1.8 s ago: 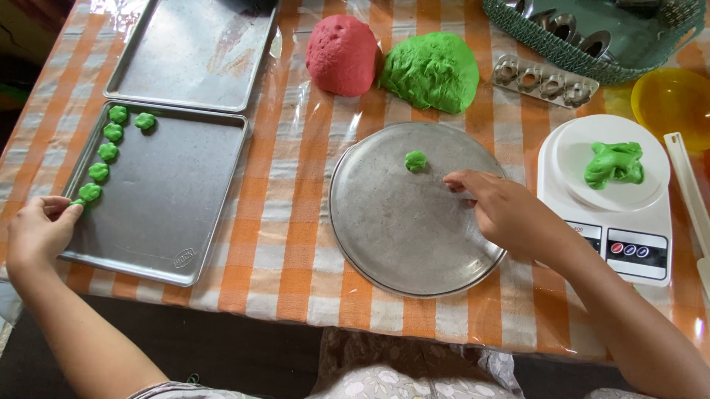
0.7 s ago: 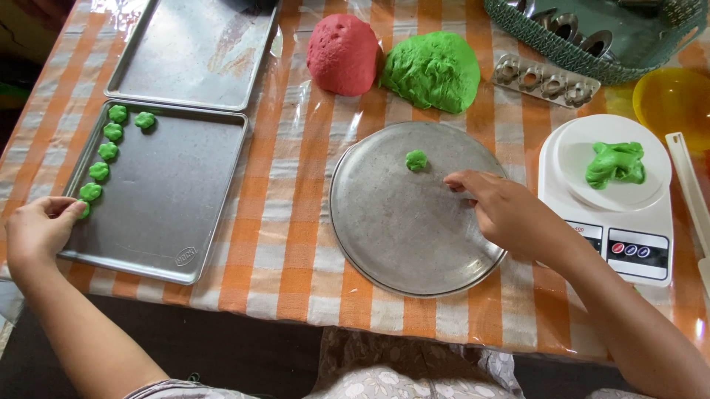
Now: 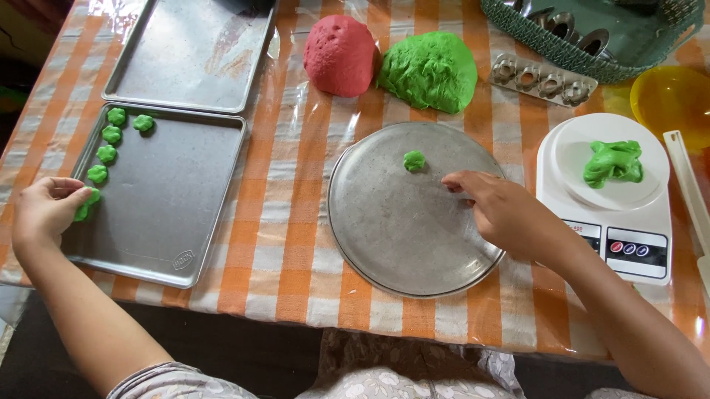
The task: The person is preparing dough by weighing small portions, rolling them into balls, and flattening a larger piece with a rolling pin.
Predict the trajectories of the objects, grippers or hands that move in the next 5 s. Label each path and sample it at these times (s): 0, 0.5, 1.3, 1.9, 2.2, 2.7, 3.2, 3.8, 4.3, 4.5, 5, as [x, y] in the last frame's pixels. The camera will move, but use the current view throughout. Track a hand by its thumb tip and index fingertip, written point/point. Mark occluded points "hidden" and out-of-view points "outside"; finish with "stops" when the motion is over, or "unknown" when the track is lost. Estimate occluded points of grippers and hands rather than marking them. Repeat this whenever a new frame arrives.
green flower-shaped dough piece: [143, 123] [143, 123] [99, 178] [60, 228] [71, 234] [67, 235] hidden hidden [74, 240] stops
small green dough scrap: [414, 161] [414, 161] [414, 161] [414, 161] [414, 161] [414, 161] [414, 161] [414, 161] [414, 161] [414, 161] [448, 178]
left hand: [91, 189]/[82, 188] [70, 175]/[69, 177] [145, 115]/[142, 121] [55, 219]/[48, 220] [73, 228]/[63, 230] [60, 225]/[52, 229] [105, 177]/[79, 168] [90, 169]/[82, 171] [74, 129]/[73, 126] [319, 132]/[329, 116] [449, 182]/[441, 176]
right hand: [486, 208]/[447, 185] [484, 208]/[447, 184] [485, 208]/[447, 184] [482, 206]/[445, 183] [484, 210]/[446, 185] [484, 207]/[446, 184] [484, 209]/[447, 187] [485, 210]/[447, 185] [481, 210]/[445, 185] [480, 202]/[447, 185] [441, 198]/[443, 144]

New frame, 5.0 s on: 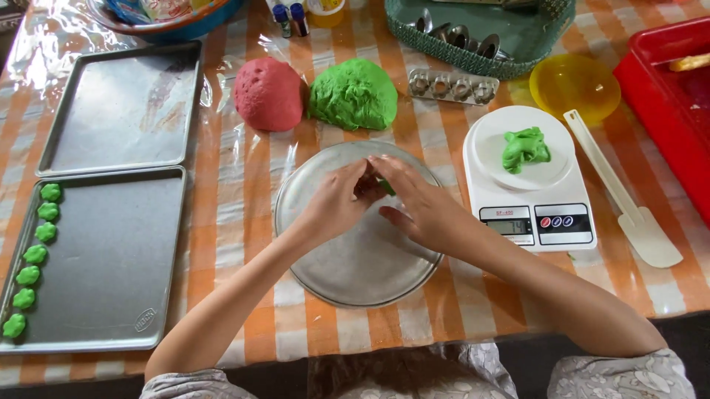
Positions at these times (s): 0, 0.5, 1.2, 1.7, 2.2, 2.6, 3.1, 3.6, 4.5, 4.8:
small green dough scrap: [386, 186] [546, 111] hidden hidden hidden hidden hidden hidden hidden hidden
white plastic spatula: [618, 191] [618, 191] [618, 191] [615, 181] [622, 107] [414, 66] [391, 78] [364, 63] [370, 88] [378, 59]
left hand: [385, 190]/[378, 186] [348, 212]/[334, 155] [349, 180]/[341, 146] [380, 129]/[372, 83] [364, 112]/[380, 106] [387, 132]/[379, 114] [364, 131]/[365, 130] [368, 137]/[361, 125] [355, 136]/[362, 121] [365, 131]/[352, 129]
right hand: [378, 207]/[370, 158] [558, 113]/[539, 96] [571, 112]/[578, 110] [585, 152]/[606, 147] [709, 106]/[658, 90] [396, 65]/[395, 65] [372, 100]/[363, 95] [380, 107]/[378, 108] [371, 105]/[367, 104] [364, 90]/[364, 88]

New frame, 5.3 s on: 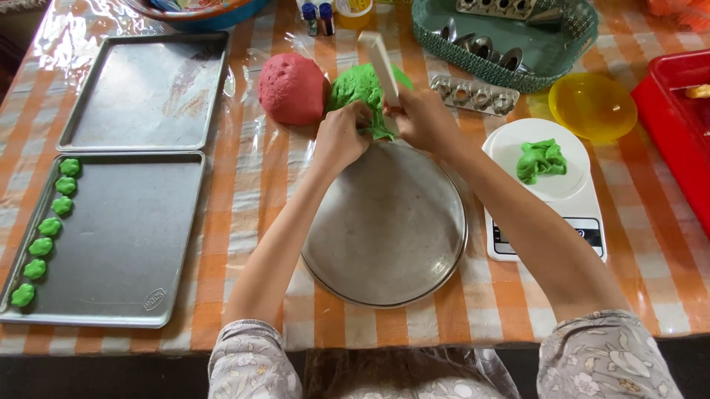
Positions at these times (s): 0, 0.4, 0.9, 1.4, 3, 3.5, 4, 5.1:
palm-sized green dough lump: [540, 161] [540, 161] [540, 161] [540, 161] [540, 161] [540, 161] [540, 161] [423, 172]
white plastic spatula: [386, 83] [380, 75] [463, 52] [361, 68] hidden hidden [704, 125] [652, 231]
left hand: [368, 135]/[367, 124] [369, 133]/[365, 133] [376, 106]/[377, 110] [346, 136]/[343, 133] [324, 54]/[321, 48] [316, 52]/[330, 52] [568, 185]/[567, 112] [410, 128]/[433, 115]
right hand: [391, 110]/[386, 104] [374, 104]/[369, 102] [432, 70]/[439, 67] [359, 97]/[357, 94] unknown

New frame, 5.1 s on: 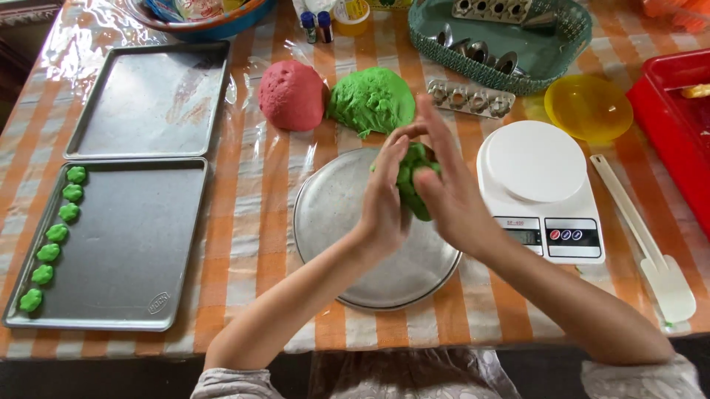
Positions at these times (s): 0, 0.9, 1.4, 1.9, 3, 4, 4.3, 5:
palm-sized green dough lump: [415, 180] [381, 201] hidden hidden hidden [391, 216] [387, 205] [380, 181]
left hand: [402, 137]/[425, 124] [355, 139]/[401, 132] [366, 141]/[412, 132] [346, 203]/[347, 166] [342, 196]/[344, 165] [333, 199]/[342, 169] [329, 204]/[334, 169] [336, 207]/[342, 170]
right hand: [432, 185]/[441, 112] [378, 153]/[419, 130] [359, 211]/[345, 194] [351, 183]/[348, 155] [368, 243]/[354, 225] [375, 217]/[377, 205] [357, 232]/[348, 220] [358, 191]/[360, 165]

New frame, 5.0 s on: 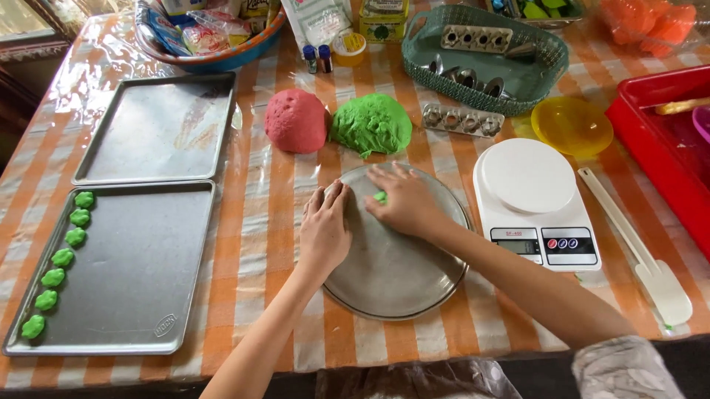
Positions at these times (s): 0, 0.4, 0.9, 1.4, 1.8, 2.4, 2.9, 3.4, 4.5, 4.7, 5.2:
palm-sized green dough lump: [382, 198] [395, 214] [393, 213] [391, 224] [388, 224] [383, 225] [383, 225] [363, 233] [382, 206] [386, 201] [380, 193]
right hand: [362, 208]/[363, 184] [379, 226]/[384, 214] [388, 220]/[381, 194] [385, 223]/[376, 211] [372, 257]/[365, 243] [540, 109]/[528, 107] [585, 99]/[585, 118] [376, 235]/[363, 226] [379, 265]/[371, 262] [371, 202]/[380, 203] [365, 197]/[363, 180]

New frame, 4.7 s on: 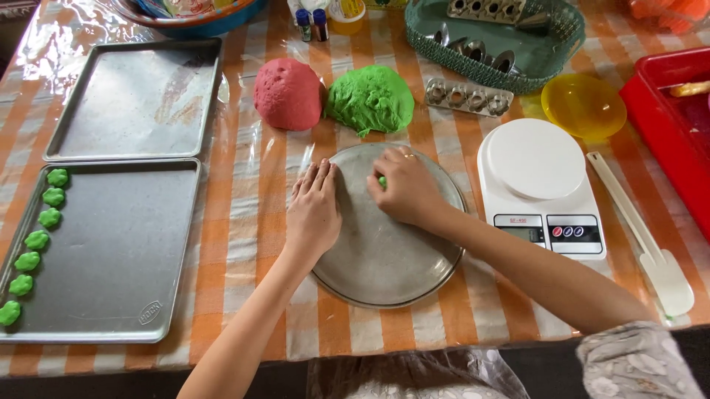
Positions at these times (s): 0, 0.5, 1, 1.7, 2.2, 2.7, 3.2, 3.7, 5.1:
palm-sized green dough lump: [383, 182] [377, 174] [382, 185] [378, 204] [375, 218] [378, 227] hidden hidden [380, 216]
left hand: [330, 203]/[334, 168] [331, 201]/[336, 168] [329, 207]/[334, 169] [328, 206]/[337, 168] [328, 206]/[335, 168] [327, 205]/[334, 168] [328, 208]/[334, 169] [334, 208]/[333, 171] [317, 201]/[323, 157]
right hand: [367, 184]/[377, 184] [361, 178]/[359, 159] [370, 190]/[367, 180] [358, 238]/[379, 239] [352, 210]/[355, 198] [359, 194]/[345, 184] [346, 227]/[335, 189] [340, 209]/[318, 171] [324, 170]/[324, 159]

